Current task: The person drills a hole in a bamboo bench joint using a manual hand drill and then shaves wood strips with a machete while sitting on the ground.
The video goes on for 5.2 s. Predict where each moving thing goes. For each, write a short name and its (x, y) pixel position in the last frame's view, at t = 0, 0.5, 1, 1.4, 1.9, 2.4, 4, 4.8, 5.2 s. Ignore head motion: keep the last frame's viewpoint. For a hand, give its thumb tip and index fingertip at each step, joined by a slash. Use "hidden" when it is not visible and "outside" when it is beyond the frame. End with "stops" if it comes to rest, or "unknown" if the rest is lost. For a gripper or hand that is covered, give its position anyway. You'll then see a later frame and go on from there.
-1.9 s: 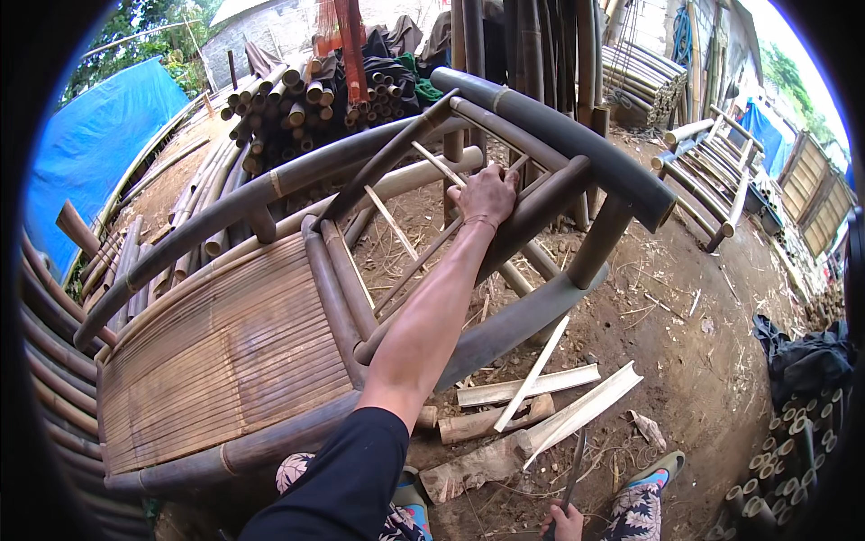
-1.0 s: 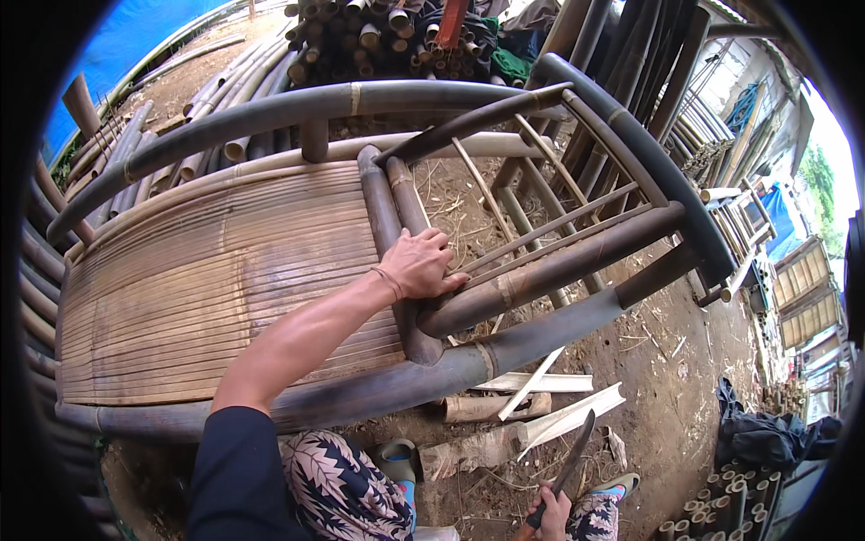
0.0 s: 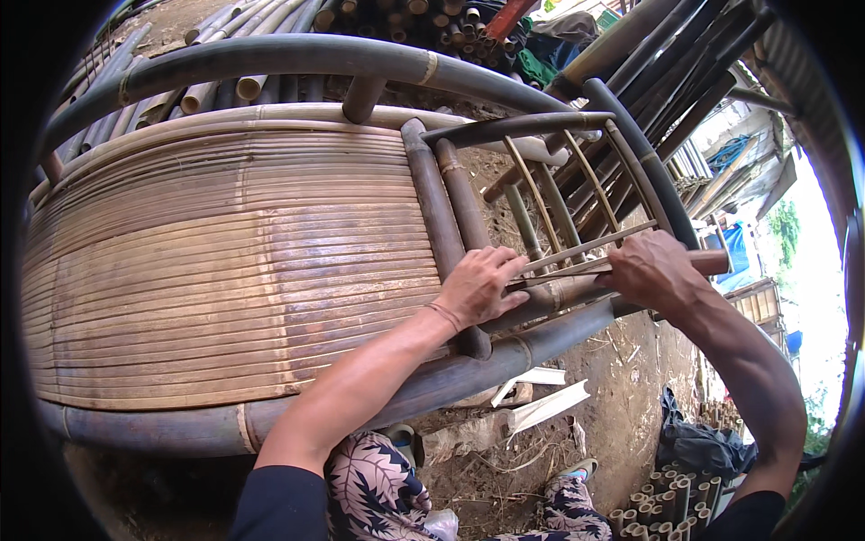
machete with wooden handle: (601, 269) (603, 261) (655, 232) (664, 449) (564, 488) (577, 482) (589, 509) (574, 475) (552, 467)
flat bamboo slat: (581, 248) (583, 248) (517, 206) (562, 399) (530, 363) (599, 446) (593, 478) (580, 440) (589, 436)
left hand: (521, 287)/(524, 262) (536, 280)/(532, 272) (516, 225)/(515, 209) (563, 409)/(550, 404) (493, 399)/(484, 391) (530, 474)/(530, 452) (587, 485)/(602, 477) (648, 425)/(630, 417) (632, 427)/(615, 420)
right hand: (607, 281)/(632, 278) (658, 241)/(660, 244) (707, 237)/(713, 220) (635, 484)/(638, 477) (548, 490)/(542, 484) (561, 478)/(557, 478) (575, 537)/(584, 519) (565, 496)/(557, 492) (547, 483)/(542, 480)

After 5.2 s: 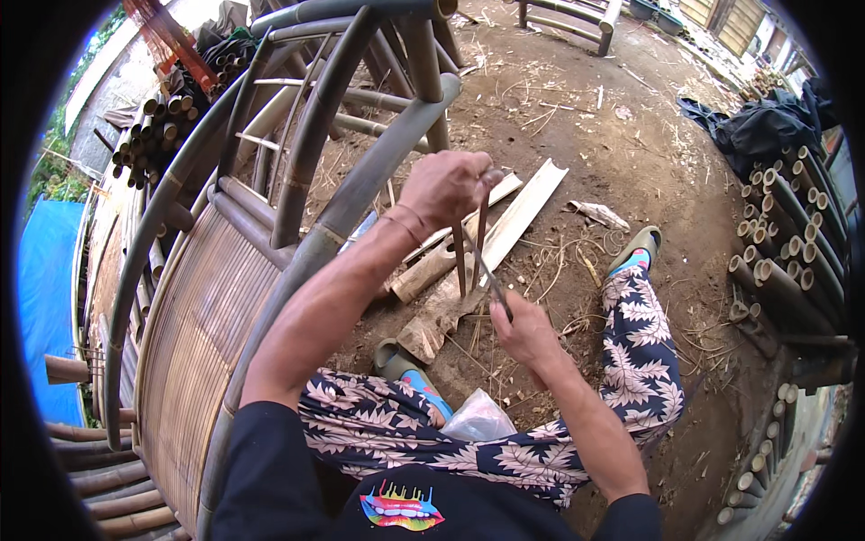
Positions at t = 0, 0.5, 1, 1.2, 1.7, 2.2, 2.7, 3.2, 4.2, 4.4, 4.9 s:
machete with wooden handle: (493, 284) (548, 328) (515, 284) (461, 327) (527, 266) (471, 335) (562, 234) (514, 286) (511, 268) (601, 229) (548, 241)
flat bamboo slat: (482, 223) (408, 281) (426, 286) (480, 252) (483, 313) (488, 245) (511, 318) (375, 317) (475, 297) (491, 334) (504, 298)
narrow pale bamboo strip: (459, 260) (431, 296) (393, 320) stops
left hand: (500, 173)/(471, 185) (366, 285)/(355, 274) (392, 346)/(398, 355) (438, 353)/(444, 356) (442, 401)/(447, 387) (454, 344)/(464, 325) (452, 415)/(465, 391) (448, 302)/(440, 295) (437, 384)/(444, 366) (426, 431)/(437, 421) (459, 388)/(468, 359)
right hand: (495, 306)/(502, 305) (554, 364)/(563, 339) (523, 325)/(540, 304) (476, 354)/(501, 340) (536, 293)/(553, 303) (488, 365)/(514, 349) (565, 271)/(574, 283) (493, 310)/(499, 331) (516, 292)/(543, 301) (598, 236)/(608, 264) (553, 269)/(567, 286)

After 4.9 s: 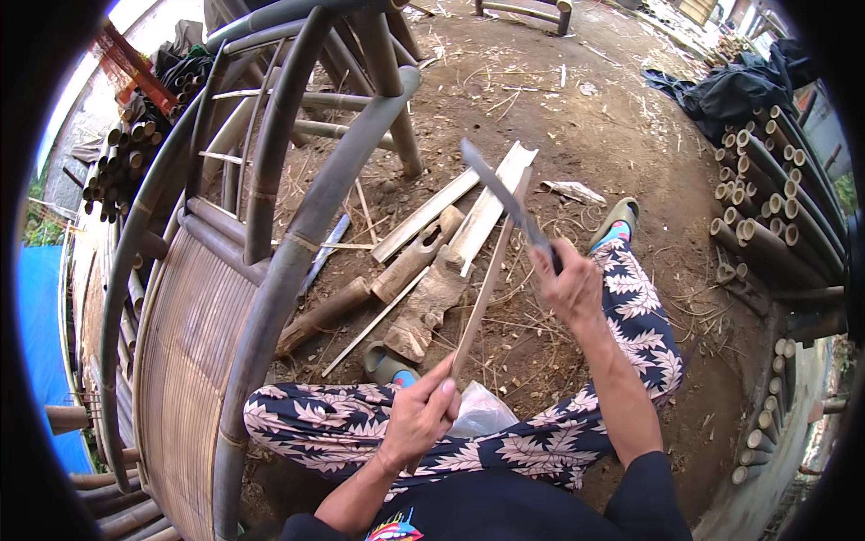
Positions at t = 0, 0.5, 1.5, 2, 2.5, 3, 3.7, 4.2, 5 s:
machete with wooden handle: (524, 223) (610, 222) (532, 296) (475, 342) (476, 347) (469, 314) (459, 274) (484, 242) (444, 311)
flat bamboo slat: (487, 287) (494, 284) (426, 241) (436, 319) (437, 323) (437, 293) (437, 255) (455, 244) (401, 256)
left hand: (451, 385)/(457, 354) (442, 389)/(452, 364) (429, 253)/(434, 222) (448, 336)/(434, 311) (452, 337)/(444, 313) (525, 203)/(495, 171) (437, 220)/(417, 270) (469, 191)/(456, 242) (377, 230)/(382, 240)
right hand: (533, 251)/(550, 267) (600, 221)/(577, 230) (523, 338)/(514, 311) (497, 401)/(484, 386) (498, 403)/(484, 391) (476, 353)/(478, 340) (473, 308)/(480, 314) (506, 273)/(508, 282) (460, 332)/(464, 336)

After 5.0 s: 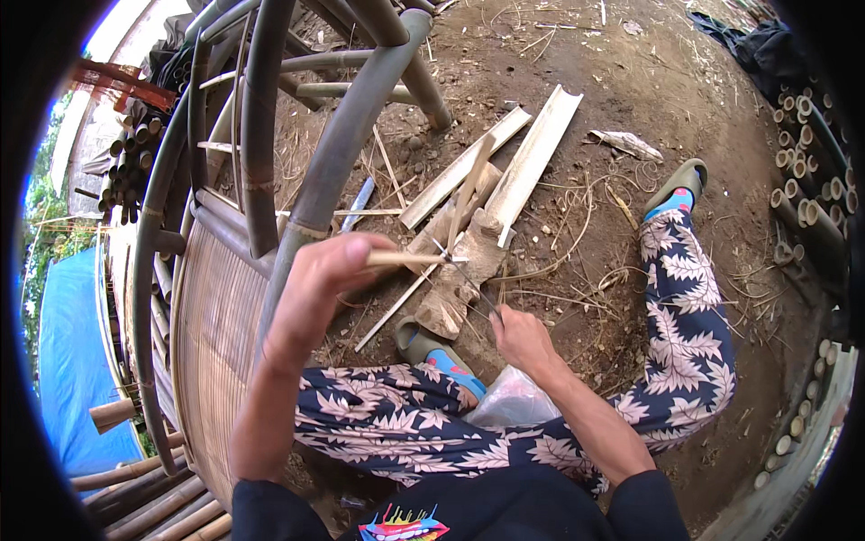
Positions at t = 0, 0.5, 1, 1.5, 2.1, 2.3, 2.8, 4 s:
machete with wooden handle: (476, 291) (464, 285) (435, 304) (485, 282) (513, 249) (469, 332) (604, 195) (604, 236)
flat bamboo slat: (403, 258) (427, 267) (427, 261) (431, 264) (448, 338) (473, 263) (492, 317) (507, 366)
long thin bamboo shaving: (470, 189) (457, 265) (518, 174) (560, 156) (523, 190) stops
left hand: (360, 237)/(382, 232) (318, 321)/(373, 344) (310, 317)/(362, 345) (315, 329)/(360, 357) (445, 404)/(454, 391) (453, 371)/(464, 362) (439, 439)/(448, 408) (468, 406)/(496, 399)
right hand: (493, 316)/(499, 318) (489, 305)/(495, 308) (467, 320)/(474, 316) (496, 292)/(504, 296) (533, 277)/(546, 264) (484, 361)/(520, 336) (601, 231)/(618, 243) (567, 254)/(566, 272)

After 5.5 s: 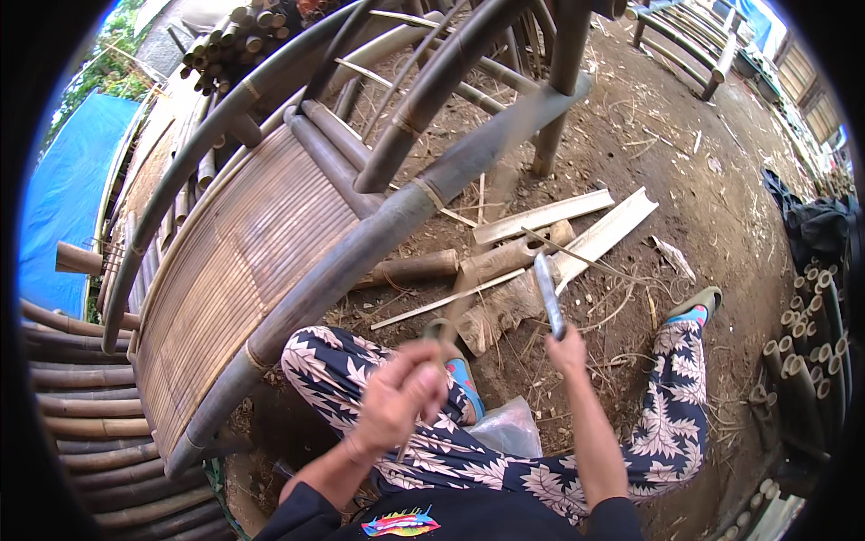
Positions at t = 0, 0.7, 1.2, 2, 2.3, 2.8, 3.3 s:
machete with wooden handle: (553, 308) (534, 320) (534, 320) (534, 320) (536, 325) (540, 324) (539, 336)
flat bamboo slat: (459, 291) (310, 26) (339, 24) (396, 24) (421, 26) outside hidden
left hand: (434, 370)/(448, 351) (309, 32)/(330, 36) (337, 32)/(356, 38) (384, 59)/(382, 64) (428, 13)/outside (412, 12)/outside outside
right hand: (549, 335)/(562, 332) (719, 292)/(729, 283) (721, 263)/(727, 258) (706, 431)/(718, 422) (529, 357)/(563, 338) (540, 366)/(557, 348) (536, 371)/(557, 350)

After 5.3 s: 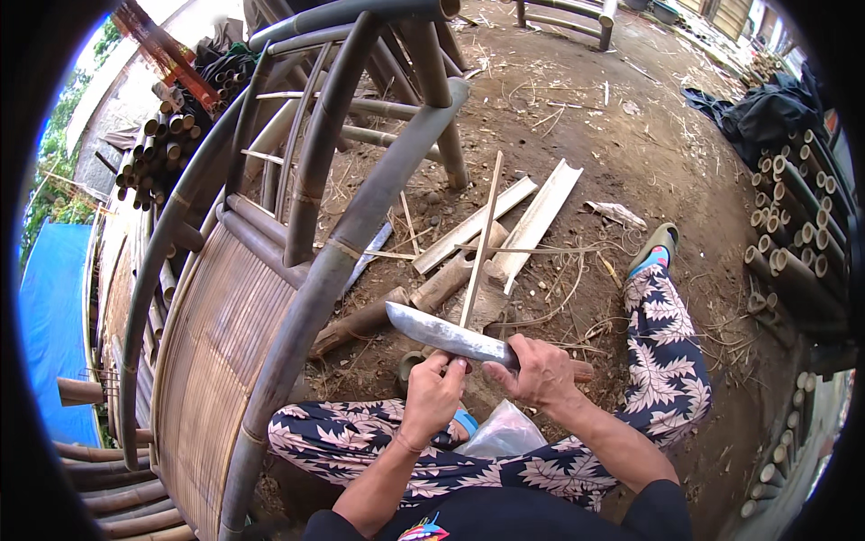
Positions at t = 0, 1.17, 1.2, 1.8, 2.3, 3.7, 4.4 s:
machete with wooden handle: (476, 346) (628, 210) (621, 207) (594, 246) (512, 295) (574, 282) (572, 348)
flat bamboo slat: (480, 257) (513, 315) (485, 308) (514, 352) (500, 272) (543, 303) (477, 281)
left hand: (463, 362)/(468, 364) (460, 428)/(472, 403) (451, 416)/(465, 395) (487, 380)/(504, 375) (473, 368)/(476, 349) (539, 314)/(531, 258) (481, 287)/(485, 259)
right hand: (487, 362)/(517, 348) (611, 223)/(610, 254) (606, 226)/(603, 258) (573, 243)/(567, 263) (521, 312)/(549, 314) (541, 312)/(536, 320) (574, 373)/(559, 376)

